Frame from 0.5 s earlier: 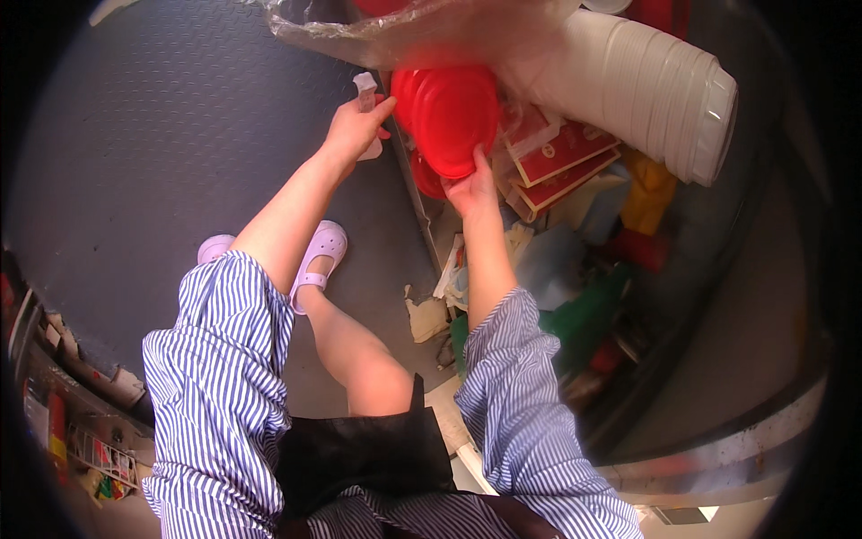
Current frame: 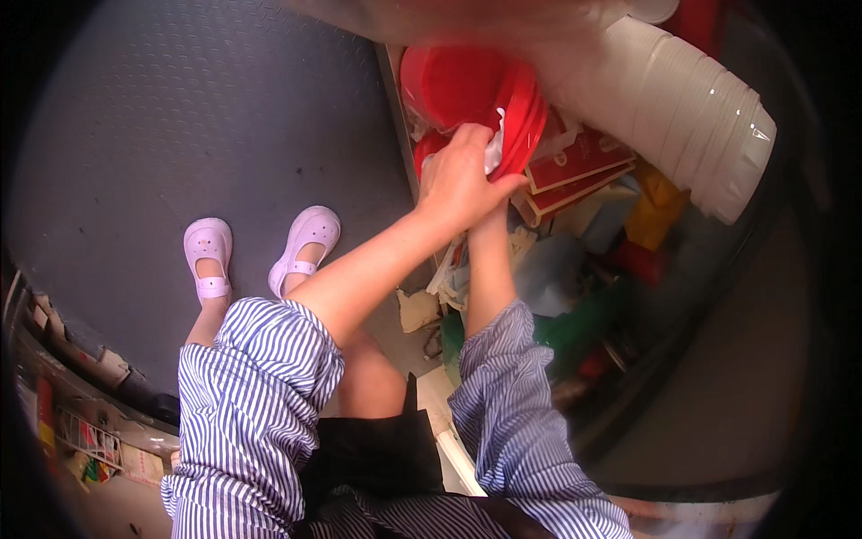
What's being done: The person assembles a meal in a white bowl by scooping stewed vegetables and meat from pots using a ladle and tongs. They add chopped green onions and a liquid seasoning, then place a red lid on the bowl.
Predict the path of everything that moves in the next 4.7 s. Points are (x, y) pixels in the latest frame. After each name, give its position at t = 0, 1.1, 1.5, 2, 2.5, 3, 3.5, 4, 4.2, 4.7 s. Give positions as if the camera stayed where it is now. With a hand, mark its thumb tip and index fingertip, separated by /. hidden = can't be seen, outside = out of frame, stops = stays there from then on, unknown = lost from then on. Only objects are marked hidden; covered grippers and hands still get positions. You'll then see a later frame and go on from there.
stack of red plastic lids: (520, 121) (339, 252) (347, 259) (351, 240) (444, 101) (430, 92) (458, 83) (450, 80) (450, 80) hidden
round red plastic lid: hidden hidden hidden (539, 120) (584, 192) (529, 212) (449, 156) (489, 142) (407, 292) (571, 478)
white paper slip: (494, 146) (242, 266) (249, 278) (250, 259) (368, 92) (353, 79) (387, 66) (330, 67) (272, 168) (556, 505)
clear plastic lid bag: (444, 84) (459, 100) (467, 101) (466, 112) hidden hidden hidden hidden hidden hidden
left hand: (512, 175)/(479, 128) (291, 298)/(281, 258) (300, 309)/(286, 266) (303, 287)/(290, 244) (424, 115)/(412, 96) (392, 82)/(375, 91) (404, 76)/(402, 80) (338, 82)/(345, 83) (308, 198)/(305, 200) (546, 507)/(545, 499)
right hand: (505, 153)/(480, 129) (474, 101)/(482, 97) (431, 118)/(439, 108) (581, 147)/(581, 142) (641, 249)/(627, 229) (578, 269)/(567, 246) (472, 182)/(463, 165) (488, 180)/(477, 161) (459, 289)/(445, 268) (582, 477)/(581, 469)

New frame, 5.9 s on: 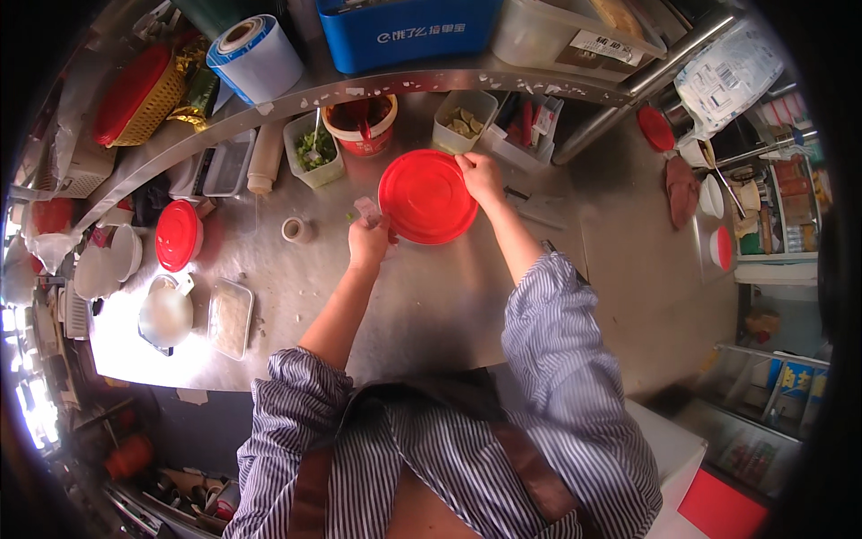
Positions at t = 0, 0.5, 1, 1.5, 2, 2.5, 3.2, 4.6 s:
round red plastic lid: (428, 197) (421, 215) (415, 225) (424, 243) (442, 245) stops
white paper slip: (368, 212) (363, 250) (350, 231) (355, 251) (319, 236) (317, 260) (350, 252) (365, 232)
small roll of plastic wrap: (296, 230) (296, 230) (296, 230) (296, 230) (296, 230) (351, 250) (375, 254) (378, 246)
left hand: (385, 214)/(389, 225) (383, 243)/(386, 250) (371, 237)/(375, 243) (390, 259)/(391, 260) (336, 246)/(317, 237) (349, 276)/(330, 242) (376, 255)/(360, 237) (378, 247)/(378, 232)
right hand: (455, 152)/(456, 161) (463, 218)/(466, 228) (457, 206)/(459, 213) (475, 217)/(478, 219) (486, 215)/(490, 210) (353, 239)/(343, 233) (472, 203)/(476, 204) (453, 201)/(451, 202)

